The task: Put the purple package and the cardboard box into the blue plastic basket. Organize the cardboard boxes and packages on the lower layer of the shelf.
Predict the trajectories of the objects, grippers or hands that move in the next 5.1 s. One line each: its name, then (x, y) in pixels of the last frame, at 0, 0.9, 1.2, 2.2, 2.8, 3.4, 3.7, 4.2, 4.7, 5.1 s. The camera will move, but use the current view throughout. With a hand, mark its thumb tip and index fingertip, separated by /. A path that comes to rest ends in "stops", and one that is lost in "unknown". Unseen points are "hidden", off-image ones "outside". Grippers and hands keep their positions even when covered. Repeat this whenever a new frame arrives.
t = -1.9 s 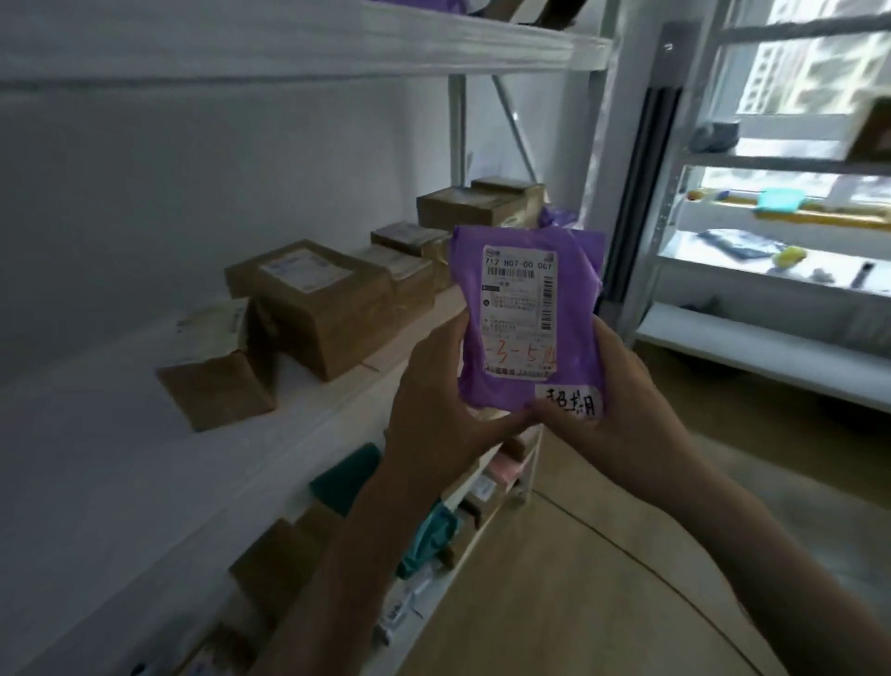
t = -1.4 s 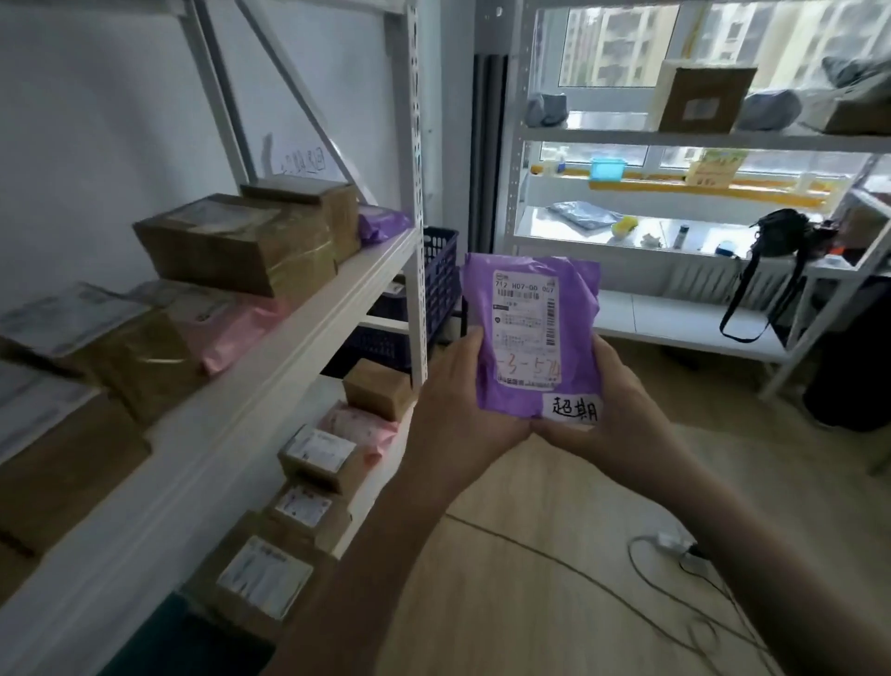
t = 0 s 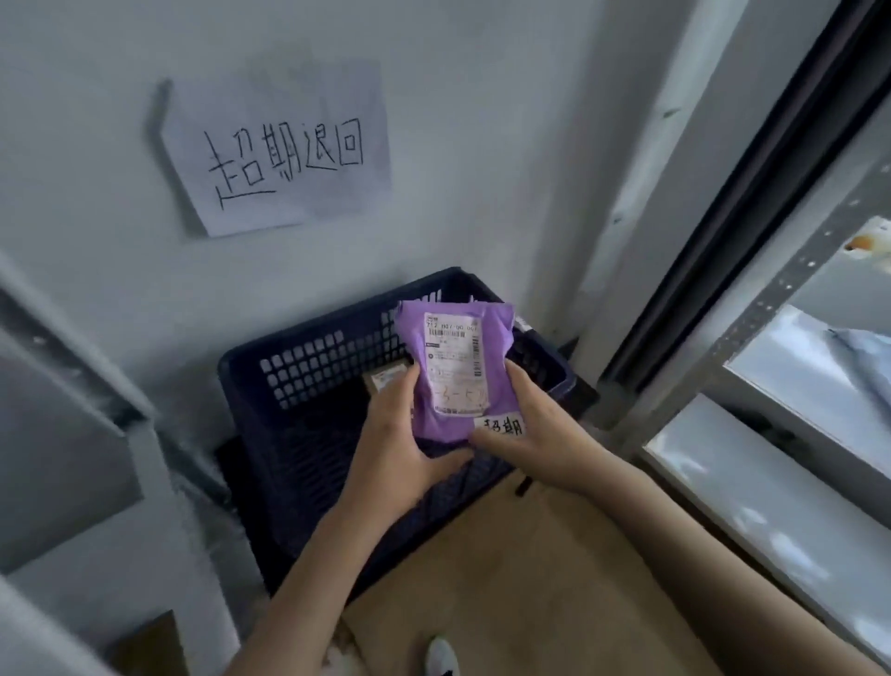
purple mailer package: (458, 368) (397, 376) (406, 393) stops
left hand: (480, 450)/(433, 361) (410, 419)/(385, 390) (393, 400)/(352, 383) outside outside outside outside outside outside outside
right hand: (460, 428)/(486, 356) (424, 393)/(431, 371) (445, 366)/(449, 329) outside outside outside outside outside outside outside

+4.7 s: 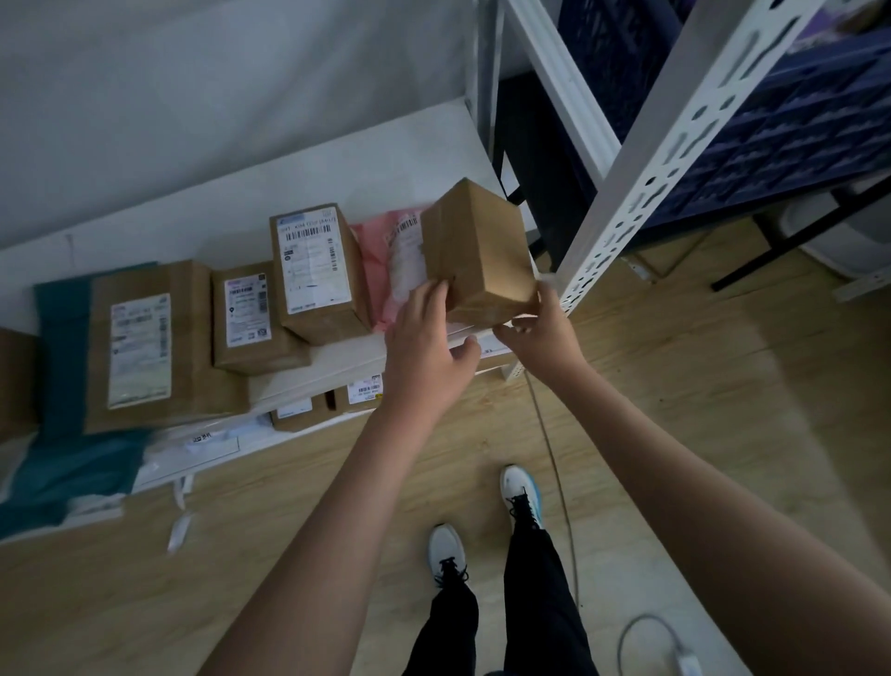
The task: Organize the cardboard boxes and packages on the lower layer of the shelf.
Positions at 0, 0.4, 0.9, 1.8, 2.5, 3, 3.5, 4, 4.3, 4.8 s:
tall cardboard box with label: (479, 254) (506, 261) (484, 262) (486, 237) (481, 257) (500, 245) stops
pink mailer package: (394, 265) (394, 265) (394, 265) (394, 265) (394, 265) (394, 265) (394, 265) (404, 262) (410, 289) (410, 306)
left hand: (471, 336)/(442, 288) (501, 340)/(475, 310) (473, 351)/(455, 336) (482, 317)/(456, 273) (477, 337)/(452, 282) (496, 327)/(473, 275) (414, 377)/(393, 334) (410, 342)/(373, 296) (414, 360)/(383, 321) (416, 348)/(396, 348)
right hand: (493, 327)/(523, 287) (523, 338)/(538, 306) (505, 322)/(541, 279) (500, 314)/(531, 239) (510, 328)/(529, 259) (524, 312)/(537, 261) (490, 401)/(499, 374) (443, 323)/(455, 310) (445, 347)/(459, 319) (421, 351)/(443, 332)

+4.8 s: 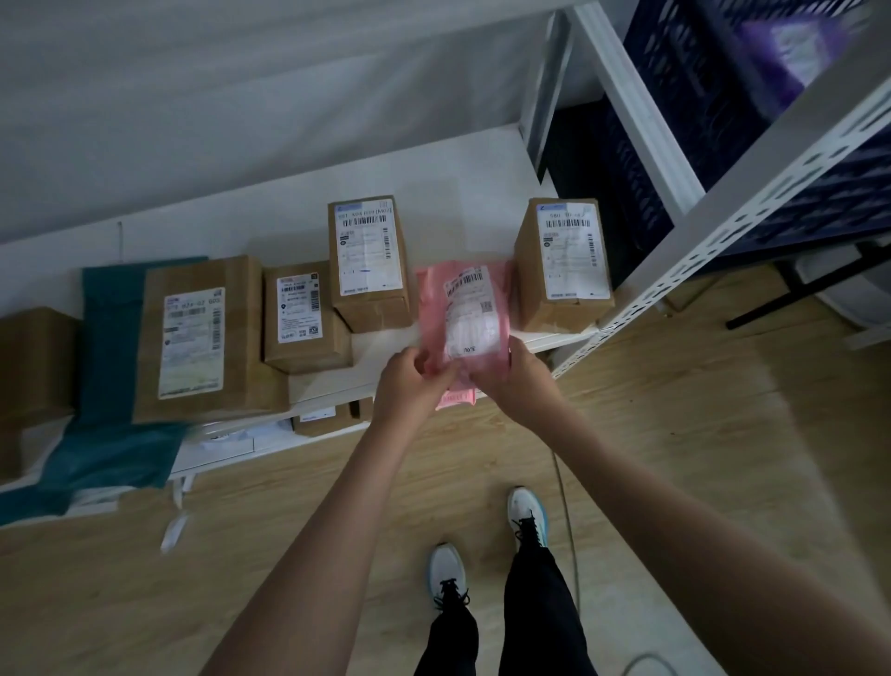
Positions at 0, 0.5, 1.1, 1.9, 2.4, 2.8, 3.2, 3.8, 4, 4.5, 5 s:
pink mailer package: (464, 319) (462, 315) (436, 263) (463, 325) (482, 296) stops
tall cardboard box with label: (372, 262) (372, 262) (372, 262) (372, 262) (372, 262) (372, 262) (372, 262) (372, 262) (372, 262) (378, 246) (348, 287)
left hand: (467, 361)/(445, 360) (476, 404)/(434, 357) (449, 382)/(403, 323) (477, 395)/(447, 365) (483, 358)/(457, 340) (430, 406)/(405, 366) (356, 441)/(323, 390) (343, 352)/(308, 305) (356, 327)/(318, 276) (380, 321)/(344, 267) (344, 395)/(293, 316)
right hand: (470, 365)/(490, 347) (483, 398)/(499, 364) (468, 387)/(501, 314) (492, 386)/(505, 343) (536, 431)/(553, 372) (537, 456)/(549, 399) (472, 409)/(477, 349) (421, 343)/(432, 289) (404, 325)/(425, 257) (394, 313)/(409, 254) (392, 392)/(410, 279)

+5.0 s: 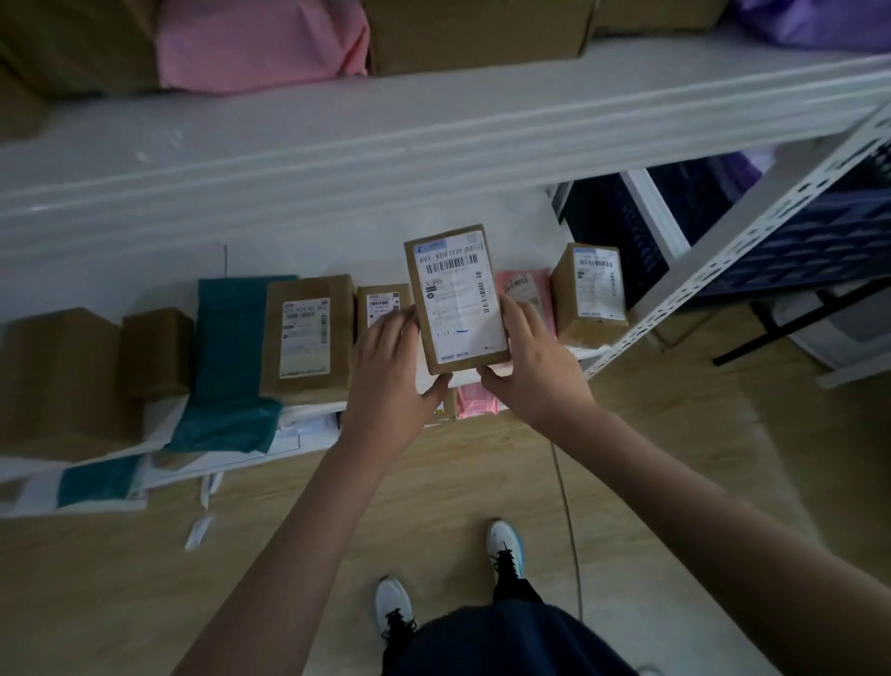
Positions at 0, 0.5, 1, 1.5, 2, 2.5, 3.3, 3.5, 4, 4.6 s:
left hand: (445, 372)/(418, 316) (445, 387)/(419, 336) (457, 364)/(427, 331) (478, 340)/(451, 315) (427, 406)/(407, 372) (384, 420)/(358, 390) (392, 368)/(371, 348) (384, 375)/(371, 352) (372, 382)/(350, 341) (372, 388)/(352, 351)
right hand: (479, 371)/(498, 295) (481, 386)/(501, 309) (460, 356)/(477, 311) (484, 343)/(491, 307) (470, 389)/(481, 346) (429, 413)/(443, 371) (402, 368)/(420, 326) (410, 373)/(425, 316) (421, 378)/(433, 309) (418, 385)/(431, 321)

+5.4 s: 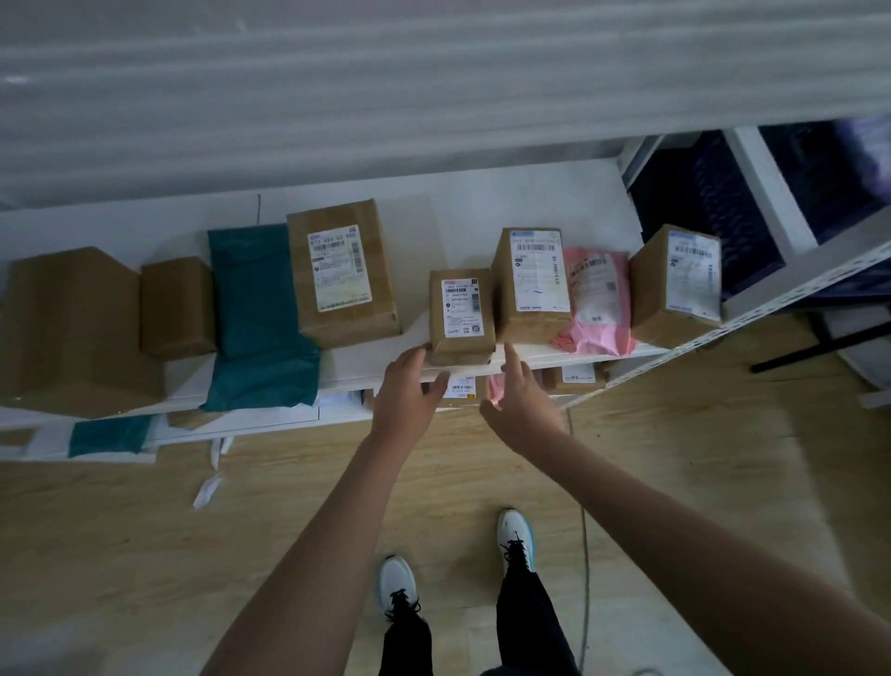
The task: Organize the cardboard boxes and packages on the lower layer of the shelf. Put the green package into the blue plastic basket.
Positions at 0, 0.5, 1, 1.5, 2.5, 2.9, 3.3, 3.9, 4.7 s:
large cardboard box with yellowish label: (343, 273) (343, 273) (343, 273) (329, 269) (332, 302) (353, 285) (339, 291) stops
green mailer package: (258, 318) (258, 318) (258, 318) (258, 318) (258, 318) (258, 318) (258, 318) (248, 316) (229, 293)
left hand: (448, 373)/(433, 347) (339, 435)/(337, 411) (304, 372)/(269, 334) (332, 340)/(314, 303) (327, 381)/(308, 336) (342, 357)/(332, 326) (261, 393)/(256, 358) (214, 382)/(217, 377) (278, 394)/(279, 388)
right hand: (483, 403)/(508, 340) (443, 422)/(459, 371) (384, 353)/(397, 308) (366, 332)/(391, 289) (368, 373)/(393, 318) (367, 360)/(401, 305) (351, 400)/(404, 334) (289, 388)/(322, 362) (254, 381)/(268, 346)

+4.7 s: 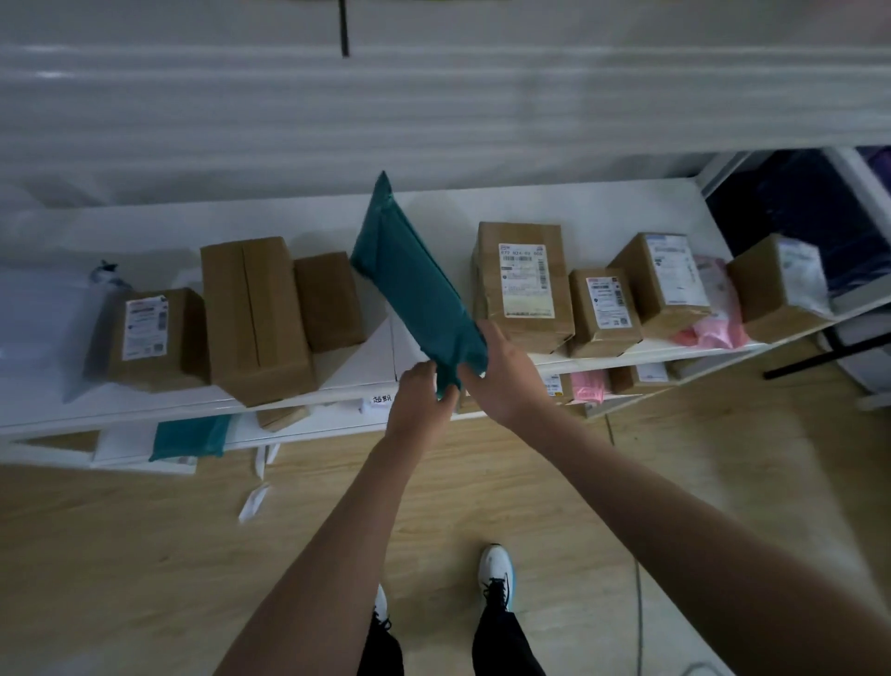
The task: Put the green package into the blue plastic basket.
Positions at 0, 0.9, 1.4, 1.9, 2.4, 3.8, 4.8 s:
green mailer package: (420, 284) (395, 324) (420, 336) (402, 325) (432, 303) outside outside
left hand: (456, 381)/(448, 377) (381, 355)/(371, 337) (393, 354)/(396, 359) (384, 365)/(369, 346) (390, 323)/(379, 295) outside outside
right hand: (464, 364)/(470, 332) (444, 386)/(465, 356) (454, 371)/(474, 353) (440, 383)/(468, 361) (468, 355)/(512, 322) outside outside

